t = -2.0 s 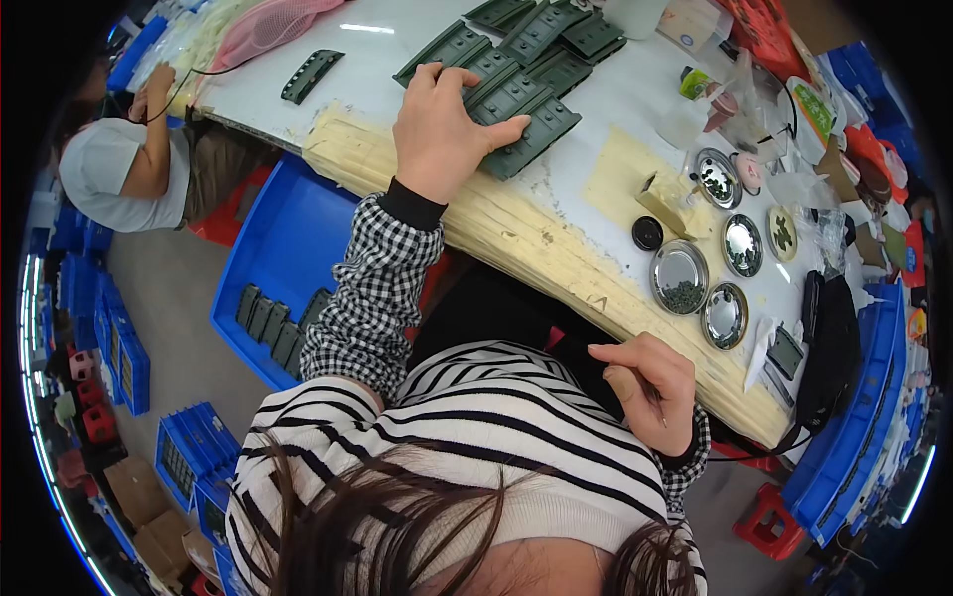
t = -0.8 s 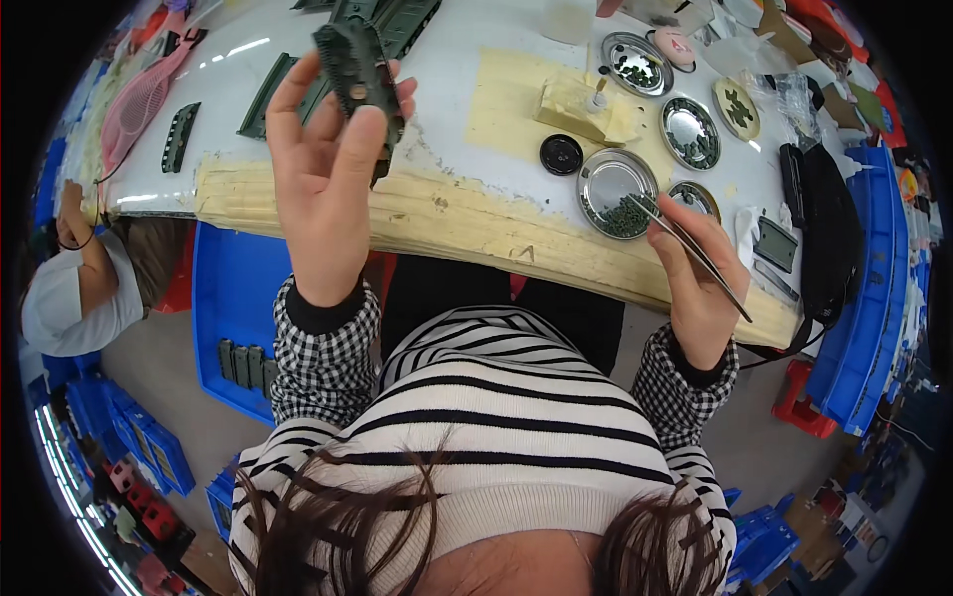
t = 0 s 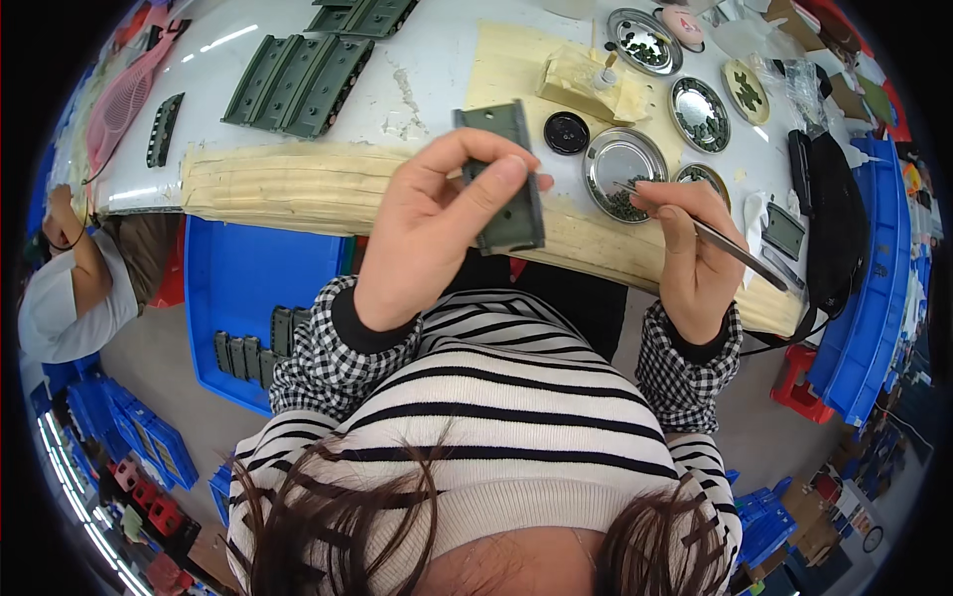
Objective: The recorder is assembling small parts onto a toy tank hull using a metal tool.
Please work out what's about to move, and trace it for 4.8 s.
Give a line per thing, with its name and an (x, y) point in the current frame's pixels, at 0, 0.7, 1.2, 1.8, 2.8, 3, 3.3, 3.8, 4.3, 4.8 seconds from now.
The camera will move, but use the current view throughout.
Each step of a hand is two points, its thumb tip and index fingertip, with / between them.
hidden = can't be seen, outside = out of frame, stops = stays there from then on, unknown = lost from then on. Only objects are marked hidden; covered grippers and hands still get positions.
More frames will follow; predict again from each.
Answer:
green toy tank hull: (502, 176) (552, 202) (551, 203) (525, 181) (469, 165) (476, 168) (477, 171) (479, 173) (483, 175) (492, 173)
metal tweezers: (715, 238) (676, 241) (674, 238) (709, 211) (701, 237) (677, 254) (670, 249) (665, 257) (657, 276) (655, 301)
left hand: (507, 161)/(529, 164) (531, 151)/(570, 182) (529, 155)/(571, 178) (520, 162)/(526, 110) (459, 148)/(472, 115) (465, 148)/(481, 116) (468, 152)/(487, 118) (472, 153)/(488, 124) (477, 157)/(491, 127) (480, 158)/(503, 122)
right hand: (651, 203)/(648, 191) (622, 215)/(609, 183) (617, 212)/(602, 180) (668, 171)/(636, 153) (645, 197)/(615, 180) (626, 225)/(594, 197) (618, 219)/(586, 196) (604, 221)/(583, 199) (588, 238)/(579, 210) (586, 271)/(590, 222)

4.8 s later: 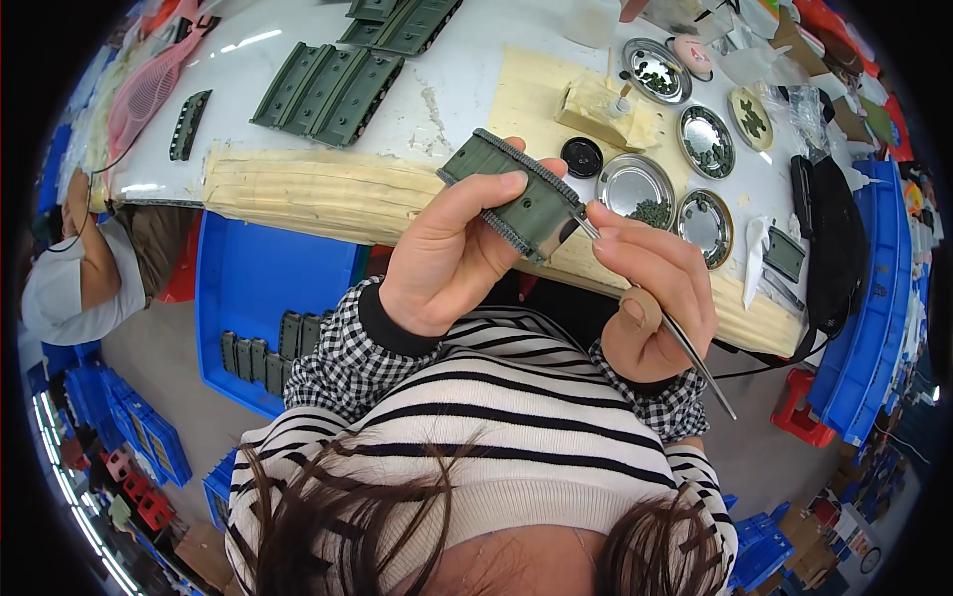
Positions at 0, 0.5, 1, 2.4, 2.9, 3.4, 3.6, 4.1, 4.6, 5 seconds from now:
green toy tank hull: (511, 192) (514, 194) (515, 195) (519, 196) (517, 198) (491, 145) (492, 125) (494, 123) (522, 167) (519, 171)
metal tweezers: (660, 314) (646, 312) (658, 318) (666, 322) (666, 322) (754, 288) (738, 287) (737, 259) (722, 308) (710, 277)
left hand: (502, 177)/(523, 144) (500, 177)/(526, 145) (505, 176)/(530, 148) (514, 177)/(541, 150) (513, 180)/(539, 152) (437, 112)/(504, 106) (399, 93)/(512, 102) (420, 87)/(516, 118) (467, 107)/(536, 130) (481, 133)/(496, 118)
right hand: (597, 285)/(603, 240) (579, 300)/(597, 252) (590, 300)/(599, 255) (598, 307)/(600, 263) (597, 302)/(598, 260) (786, 320)/(712, 231) (755, 302)/(689, 229) (714, 229)/(684, 207) (646, 272)/(656, 225) (681, 243)/(647, 210)

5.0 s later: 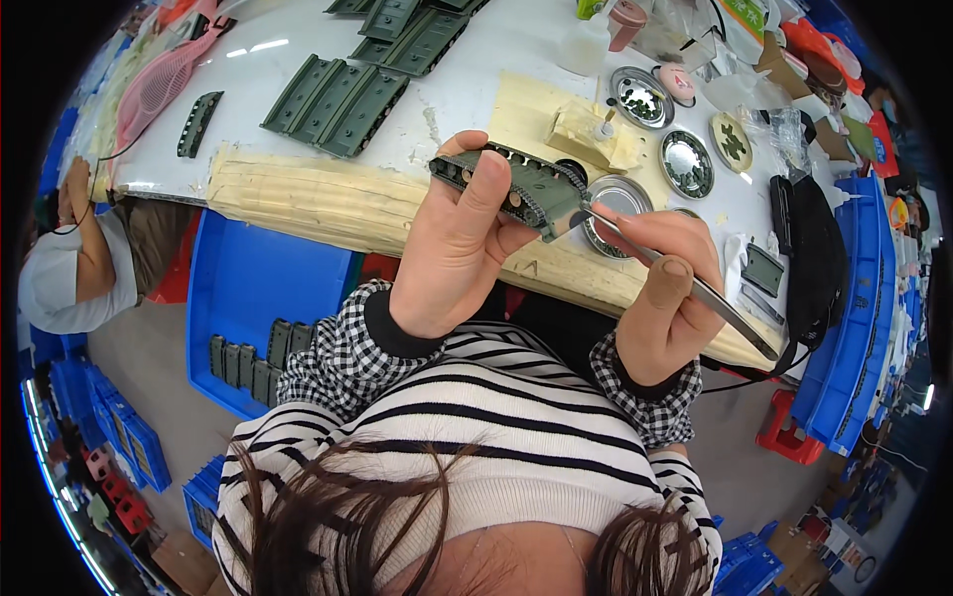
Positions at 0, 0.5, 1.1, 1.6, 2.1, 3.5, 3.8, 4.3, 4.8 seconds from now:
green toy tank hull: (511, 186) (513, 186) (521, 192) (529, 183) (531, 185) (502, 204) (512, 213) (537, 234) (545, 252)
metal tweezers: (683, 280) (687, 278) (681, 295) (671, 311) (667, 321) (692, 251) (678, 237) (687, 239) (644, 308)
left hand: (479, 149)/(492, 138) (487, 156)/(490, 135) (475, 152)/(510, 139) (477, 153)/(525, 111) (472, 159)/(525, 112) (513, 200)/(512, 147) (506, 185)/(532, 193) (539, 203)/(547, 240) (546, 201)/(554, 246)
right hand: (656, 249)/(625, 221) (671, 252)/(627, 222) (641, 265)/(620, 243) (625, 286)/(619, 243) (597, 302)/(609, 254) (651, 225)/(648, 218) (637, 217)/(634, 211) (663, 217)/(630, 216) (590, 294)/(589, 251)

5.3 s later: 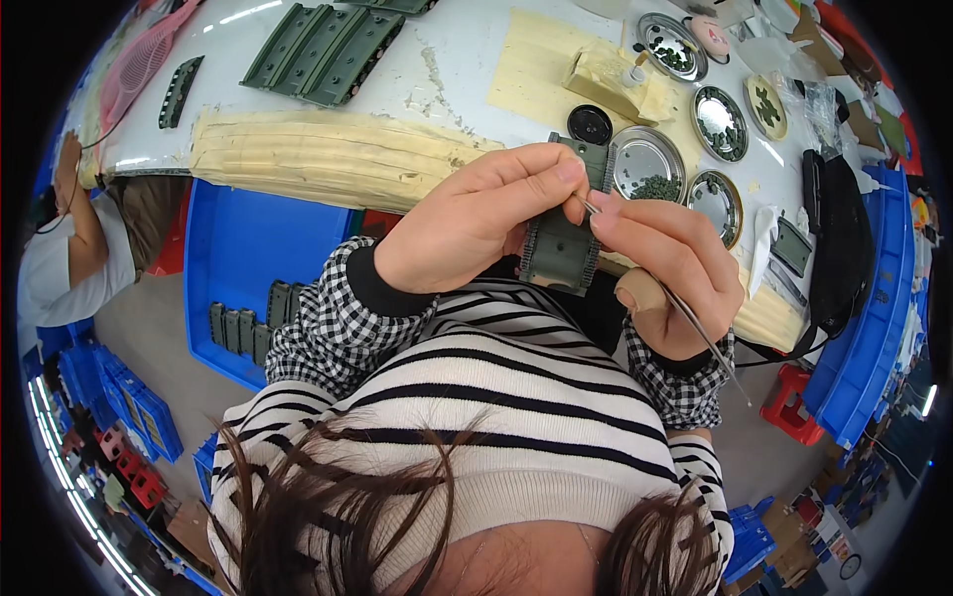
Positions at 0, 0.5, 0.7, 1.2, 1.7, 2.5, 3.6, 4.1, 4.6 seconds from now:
green toy tank hull: (567, 213) (511, 134) (488, 122) (513, 119) (519, 121) (524, 120) (540, 102) stops
metal tweezers: (673, 298) (687, 175) (675, 166) (711, 267) (686, 255) (673, 291) (726, 285) (713, 288) (712, 284)
left hand: (570, 164)/(577, 212) (489, 116)/(477, 43) (458, 101)/(425, 50) (465, 85)/(483, 55) (480, 94)/(487, 57) (480, 97)/(490, 51) (455, 55)/(541, 87) (468, 62)/(551, 95) (470, 63)/(552, 95)
right hand: (609, 272)/(602, 216) (644, 145)/(627, 136) (632, 141)/(620, 132) (666, 224)/(626, 190) (626, 214)/(600, 184) (603, 246)/(596, 200) (756, 334)/(687, 206) (718, 311)/(669, 209) (689, 270)/(660, 199)

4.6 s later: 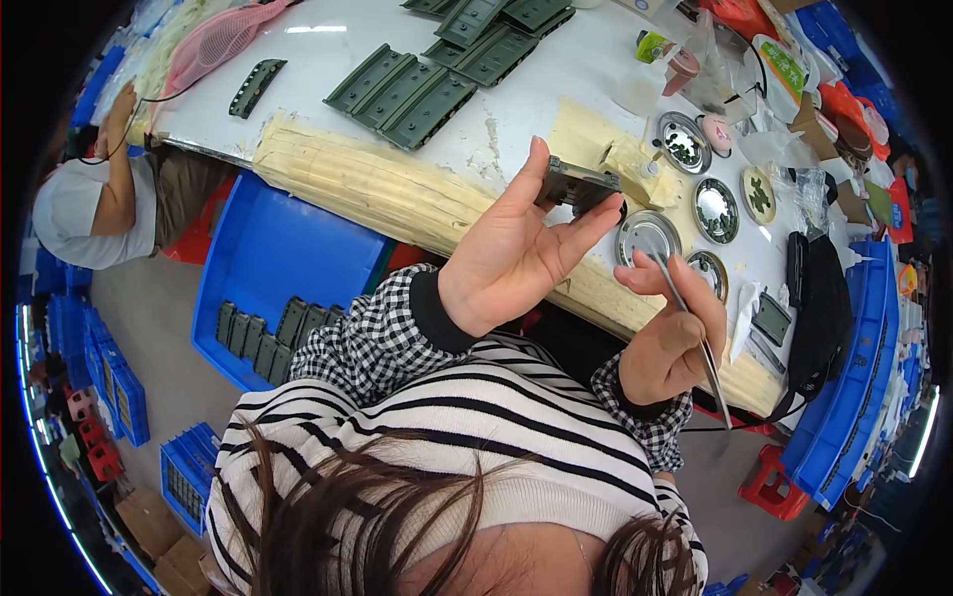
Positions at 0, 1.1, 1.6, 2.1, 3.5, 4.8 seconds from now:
green toy tank hull: (576, 185) (562, 244) (567, 250) (570, 251) (582, 257) (581, 268)
metal tweezers: (694, 328) (752, 241) (736, 225) hidden (675, 317) (631, 339)
left hand: (532, 142)/(586, 177) (577, 271)/(582, 225) (568, 276)/(575, 224) (575, 278)/(580, 210) (576, 271)/(575, 173) (577, 289)/(592, 201)
right hand: (676, 315)/(659, 265) (746, 232)/(746, 222) (721, 216)/(726, 216) (748, 221)/(755, 214) (641, 248)/(653, 233) (632, 276)/(631, 242)

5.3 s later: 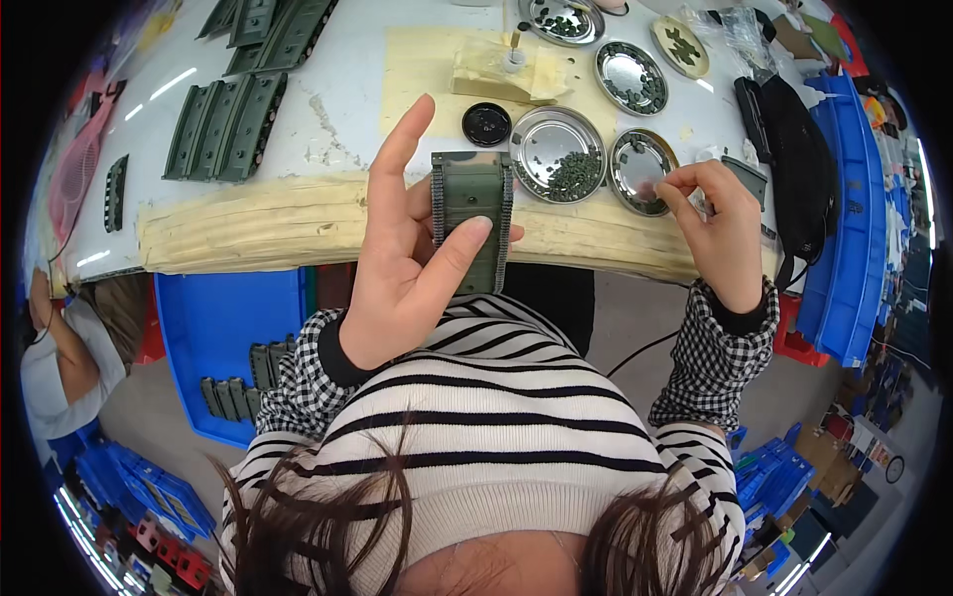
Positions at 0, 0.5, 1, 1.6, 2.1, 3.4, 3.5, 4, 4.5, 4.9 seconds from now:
green toy tank hull: (471, 222) (480, 243) (481, 239) (455, 220) (463, 224) (450, 192) (427, 194) (442, 224) (447, 234) (442, 219)
metal tweezers: (706, 206) (673, 177) (660, 175) (572, 298) (572, 307) (642, 114) (634, 87) (664, 145) (641, 152) (650, 112)
thin glue applicator stick: (515, 42) (515, 42) (515, 42) (515, 42) (515, 42) (515, 42) (515, 42) (538, 73) (502, 110) (544, 45)
left hand: (475, 219)/(427, 108) (484, 241)/(487, 198) (498, 244)/(516, 243) (470, 209)/(489, 223) (480, 234)/(490, 217) (456, 195)/(447, 120) (421, 161)/(440, 116) (410, 165)/(472, 130) (409, 171)/(483, 139) (403, 164)/(464, 126)
right hand: (671, 193)/(677, 184) (662, 170)/(665, 160) (668, 170)/(661, 152) (514, 224)/(505, 192) (526, 236)/(519, 209) (584, 110)/(579, 58) (584, 70)/(572, 27) (572, 67)/(558, 54) (555, 85)/(526, 82) (584, 42)/(581, 35)

